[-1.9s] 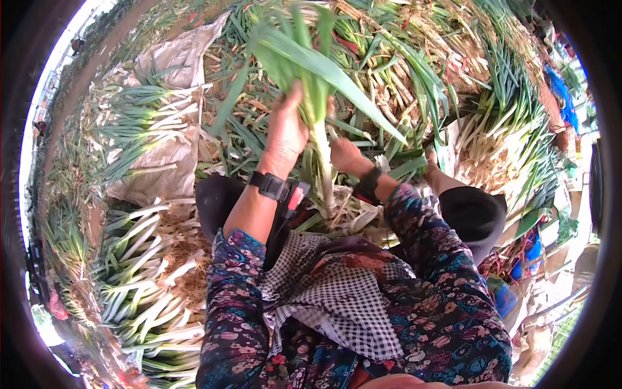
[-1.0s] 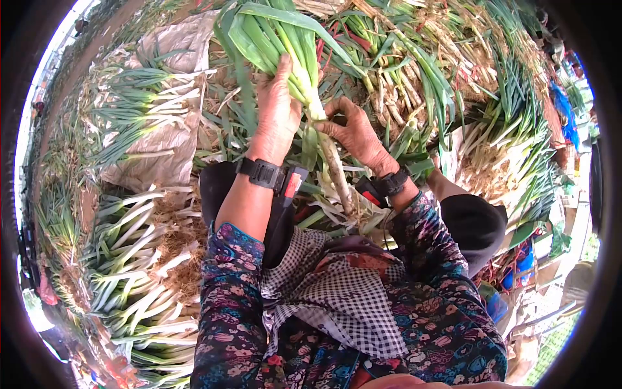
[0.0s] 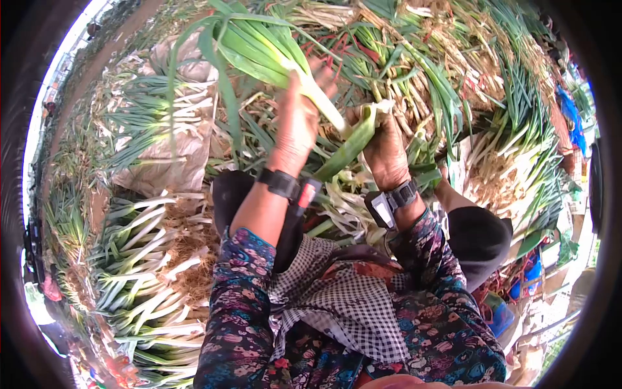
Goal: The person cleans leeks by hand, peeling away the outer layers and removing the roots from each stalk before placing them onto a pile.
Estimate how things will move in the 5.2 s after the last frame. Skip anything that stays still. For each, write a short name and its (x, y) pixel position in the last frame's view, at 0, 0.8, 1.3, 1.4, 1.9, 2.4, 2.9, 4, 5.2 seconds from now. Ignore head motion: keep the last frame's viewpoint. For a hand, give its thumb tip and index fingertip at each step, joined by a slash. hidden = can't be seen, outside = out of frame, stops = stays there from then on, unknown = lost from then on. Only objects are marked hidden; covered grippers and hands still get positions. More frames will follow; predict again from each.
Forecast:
large leek with thick white stalk: (309, 88) (299, 105) (245, 88) (246, 91) (260, 89) (273, 93) (279, 95) (269, 102) (295, 114)
leek outer sheath with green leaf: (358, 136) (398, 226) (423, 238) (400, 219) (401, 214) (403, 209) (405, 204) stops
left hand: (292, 70)/(307, 59) (295, 78)/(295, 88) (238, 63)/(239, 71) (232, 62)/(241, 70) (238, 59)/(257, 60) (247, 58)/(268, 55) (255, 65)/(271, 64) (264, 71)/(266, 81) (293, 85)/(295, 94)
right hand: (381, 110)/(364, 109) (422, 283)/(436, 282) (436, 281)/(439, 269) (415, 252)/(415, 232) (332, 177)/(331, 177) (345, 175)/(341, 179) (342, 197)/(347, 185) (369, 186)/(366, 173) (330, 210)/(335, 206)

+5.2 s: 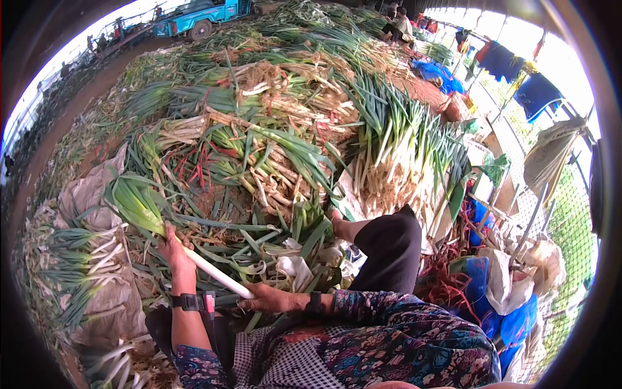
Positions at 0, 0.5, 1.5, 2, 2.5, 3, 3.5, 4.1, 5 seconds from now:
large leek with thick white stalk: (177, 243) (179, 244) (180, 245) (181, 244) (182, 244) (182, 244) (183, 244) (176, 230) (163, 223)
left hand: (166, 221)/(171, 226) (168, 221)/(175, 228) (173, 220)/(177, 229) (173, 220)/(177, 228) (174, 220)/(177, 227) (175, 220)/(178, 228) (180, 222)/(179, 228) stops
right hand: (240, 304)/(245, 299) (240, 305)/(244, 300) (241, 308)/(246, 305) (241, 308)/(247, 308) (242, 308)/(248, 310) (242, 308)/(250, 312) (242, 308)/(251, 313) (228, 286)/(235, 294) (241, 281)/(240, 276)

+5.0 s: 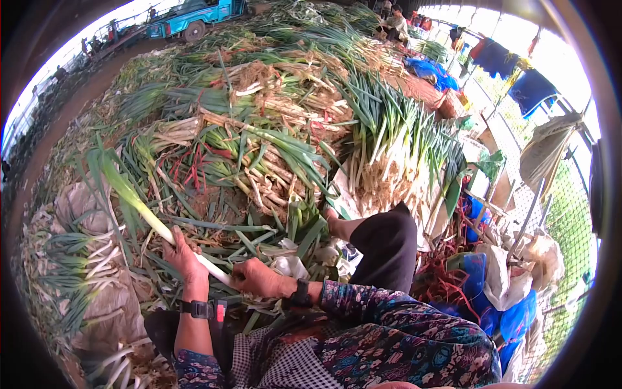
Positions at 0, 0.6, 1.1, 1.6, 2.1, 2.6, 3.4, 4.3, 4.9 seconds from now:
large leek with thick white stalk: (158, 226) (155, 227) (160, 229) (154, 229) (147, 229) (145, 217) (218, 223) (164, 211) (185, 257)
left hand: (174, 227)/(177, 232) (169, 226)/(172, 231) (162, 227)/(168, 226) (139, 227)/(155, 212) (140, 226)/(153, 214) (162, 225)/(168, 223) (234, 232)/(245, 234) (198, 234)/(193, 238) (211, 323)/(200, 321)
right hand: (237, 282)/(236, 278) (237, 277)/(236, 274) (235, 275)/(236, 278) (256, 251)/(255, 256) (223, 286)/(221, 274) (245, 251)/(242, 247) (245, 277)/(238, 278) (252, 273)/(243, 269) (309, 149)/(297, 133)

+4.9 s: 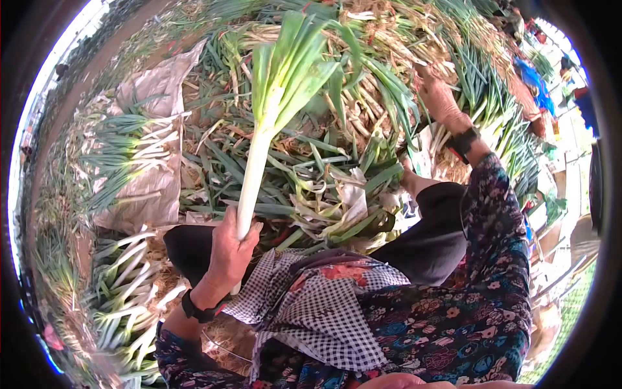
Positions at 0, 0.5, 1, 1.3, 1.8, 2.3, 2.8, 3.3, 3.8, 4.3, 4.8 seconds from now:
large leek with thick white stalk: (260, 146) (315, 189) (334, 209) (344, 215) (209, 205) (124, 308) hidden hidden hidden hidden hidden
leek with mottled, slightly curved stalk: hidden hidden hidden hidden hidden hidden (336, 106) (336, 106) (299, 100) (298, 151) (272, 137)
left hand: (260, 227)/(248, 221) (299, 278)/(290, 262) (308, 279)/(304, 258) (312, 283)/(308, 249) (205, 251)/(224, 249) (147, 305)/(135, 295) (230, 136)/(237, 125) (250, 133)/(258, 134) (251, 136)/(259, 136) (253, 140)/(260, 139) (249, 116)/(251, 114)
right hand: (420, 89)/(413, 68) (359, 126)/(354, 120) (382, 185)/(365, 156) (379, 191)/(365, 172) (414, 129)/(413, 108) (351, 188)/(343, 174) (327, 178)/(328, 174) (343, 139)/(342, 131) (296, 112)/(298, 123) (305, 189)/(307, 200) (302, 227)/(304, 225)

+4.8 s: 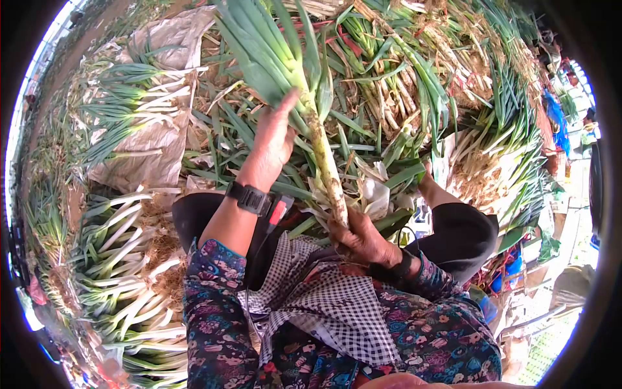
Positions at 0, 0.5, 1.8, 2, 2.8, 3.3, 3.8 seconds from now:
leek with mottled, slightly curved stalk: (311, 117) (312, 112) (322, 84) (320, 85) (331, 59) (303, 57) (311, 66)
left hand: (295, 89)/(292, 85) (286, 79)/(281, 65) (309, 83)/(298, 60) (269, 59)/(270, 56) (300, 75)/(282, 61) (314, 63)/(329, 51) (300, 69)/(297, 59)
right hand: (332, 229)/(332, 225) (319, 106)/(314, 100) (324, 191)/(327, 186) (324, 185)/(325, 182) (339, 170)/(335, 153) (328, 199)/(320, 181) (338, 172)/(345, 157)

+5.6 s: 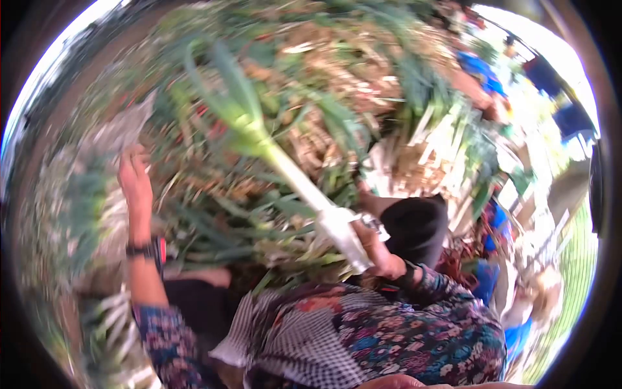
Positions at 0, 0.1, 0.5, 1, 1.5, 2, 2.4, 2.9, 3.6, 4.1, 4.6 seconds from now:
leek with mottled, slightly curved stalk: (274, 156) (278, 156) (293, 207) (288, 206) (215, 180) (173, 185) (175, 188) (162, 187) (164, 200) (168, 190) (182, 177)
white leek outer sheath: (344, 236) (350, 235) (369, 246) (370, 252) (293, 241) (212, 217) (290, 240) (310, 242) hidden hidden hidden
left hand: (138, 157)/(143, 156) (203, 164)/(198, 131) (172, 211)/(160, 182) (170, 203)/(157, 182) (196, 171)/(213, 154) (147, 155)/(158, 151) (150, 156)/(156, 157) (127, 160)/(139, 154) (121, 175)/(142, 162) (145, 160)/(155, 163) (177, 155)/(177, 161)
right hand: (348, 241)/(336, 226) (351, 249)/(343, 230) (381, 243)/(359, 253) (374, 268)/(359, 250) (295, 252)/(285, 232) (230, 233)/(212, 225) (308, 261)/(300, 256) (317, 251)/(315, 246) (301, 205)/(300, 205) (272, 244)/(263, 231) (294, 270)/(299, 267)

